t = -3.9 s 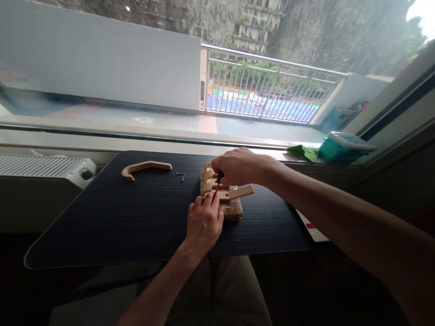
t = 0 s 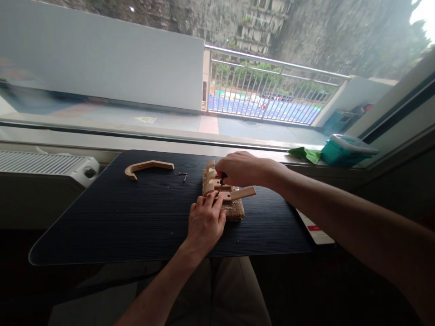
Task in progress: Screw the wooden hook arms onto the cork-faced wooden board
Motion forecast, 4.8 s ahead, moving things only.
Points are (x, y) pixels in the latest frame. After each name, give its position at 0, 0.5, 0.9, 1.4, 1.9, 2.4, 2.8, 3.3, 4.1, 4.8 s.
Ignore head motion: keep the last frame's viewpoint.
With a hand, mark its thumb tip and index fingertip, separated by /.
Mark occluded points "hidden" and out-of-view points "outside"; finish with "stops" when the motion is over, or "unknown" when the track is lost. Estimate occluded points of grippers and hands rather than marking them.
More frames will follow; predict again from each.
left hand: (223, 210)/(224, 194) (223, 210)/(224, 195) (224, 210)/(224, 194) (227, 206)/(227, 193) (231, 202)/(227, 201) (231, 203)/(228, 201) (232, 202)/(228, 205) (228, 203)/(226, 194) (222, 208)/(222, 193) (222, 208)/(222, 193)
right hand: (227, 181)/(223, 180) (226, 190)/(221, 177) (227, 181)/(227, 179) (228, 172)/(226, 174) (233, 171)/(228, 171) (231, 167)/(229, 169) (236, 170)/(231, 174) (232, 170)/(226, 175) (225, 180)/(223, 182) (227, 180)/(226, 181)

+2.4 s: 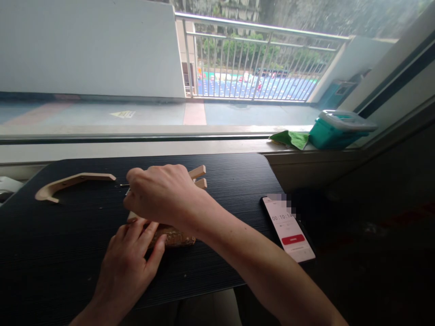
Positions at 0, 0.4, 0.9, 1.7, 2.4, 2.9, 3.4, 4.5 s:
black-handled screwdriver: hidden hidden hidden (97, 227) (111, 218) (120, 221) (125, 209) (113, 223)
left hand: (159, 236)/(159, 232) (160, 235)/(158, 239) (153, 239)/(155, 223) (135, 252)/(142, 226) stops
right hand: (129, 195)/(136, 194) (132, 200)/(135, 203) (116, 205)/(119, 209) (98, 228)/(110, 225) (110, 223)/(122, 219) (109, 231)/(128, 219) (121, 219)/(131, 213) (107, 231)/(119, 217)

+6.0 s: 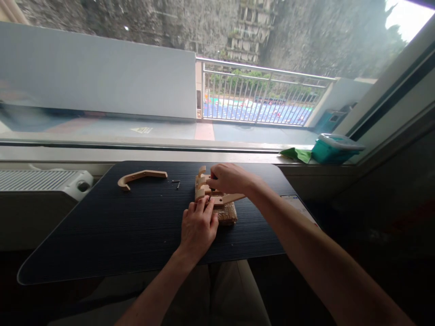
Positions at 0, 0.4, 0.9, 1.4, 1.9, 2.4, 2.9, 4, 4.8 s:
right hand: (208, 180)/(212, 184) (210, 187)/(208, 185) (209, 181)/(208, 180) (214, 181)/(215, 181) (213, 188)/(214, 183) (212, 186)/(212, 184) (220, 185)/(217, 185) (210, 192)/(210, 184) (217, 191)/(211, 188)

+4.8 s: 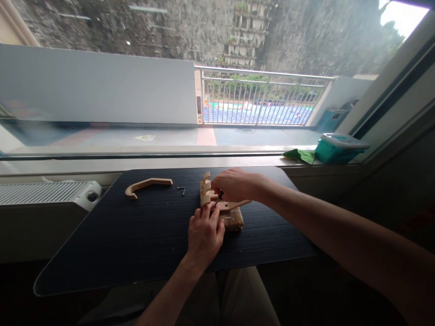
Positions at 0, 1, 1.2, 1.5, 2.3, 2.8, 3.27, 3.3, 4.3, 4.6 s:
right hand: (223, 198)/(217, 195) (218, 196)/(216, 192) (216, 199)/(216, 193) (224, 194)/(218, 193) (221, 194)/(218, 193) (223, 192)/(220, 192) (213, 190)/(215, 188) (213, 191)/(215, 188) (219, 189)/(217, 188) (218, 191)/(220, 187)

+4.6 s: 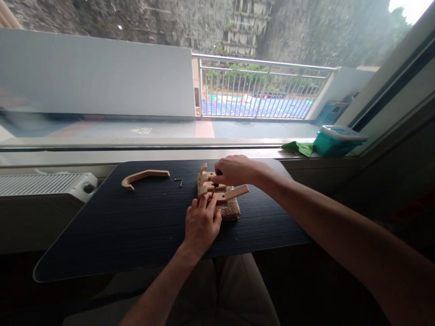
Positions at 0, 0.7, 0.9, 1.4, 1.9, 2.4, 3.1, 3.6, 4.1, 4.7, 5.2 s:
right hand: (214, 180)/(217, 177) (218, 185)/(214, 178) (220, 181)/(215, 180) (217, 186)/(213, 182) (214, 182)/(215, 179) (218, 180)/(217, 182) (218, 183)/(216, 181) (223, 181)/(217, 180) (212, 186)/(209, 177) (215, 182)/(217, 179) (222, 180)/(222, 180)

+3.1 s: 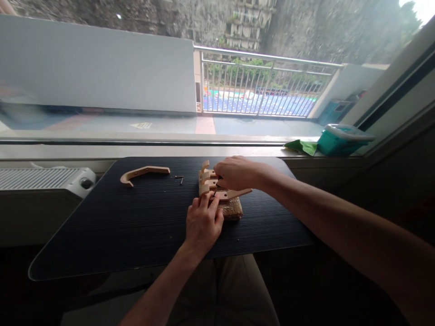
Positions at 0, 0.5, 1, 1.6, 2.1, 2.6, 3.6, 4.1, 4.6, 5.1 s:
black-handled screwdriver: (219, 181) (221, 181) (216, 180) (219, 181) (222, 182) (220, 183) (216, 175) (221, 172) (216, 172) (224, 171)
right hand: (222, 182)/(219, 180) (227, 180)/(220, 179) (215, 186)/(212, 176) (218, 181)/(221, 178) (225, 179)/(225, 178) (226, 184)/(220, 181) (214, 179)/(216, 178) (215, 173)/(223, 175) (213, 171)/(215, 172) (219, 170)/(222, 172)

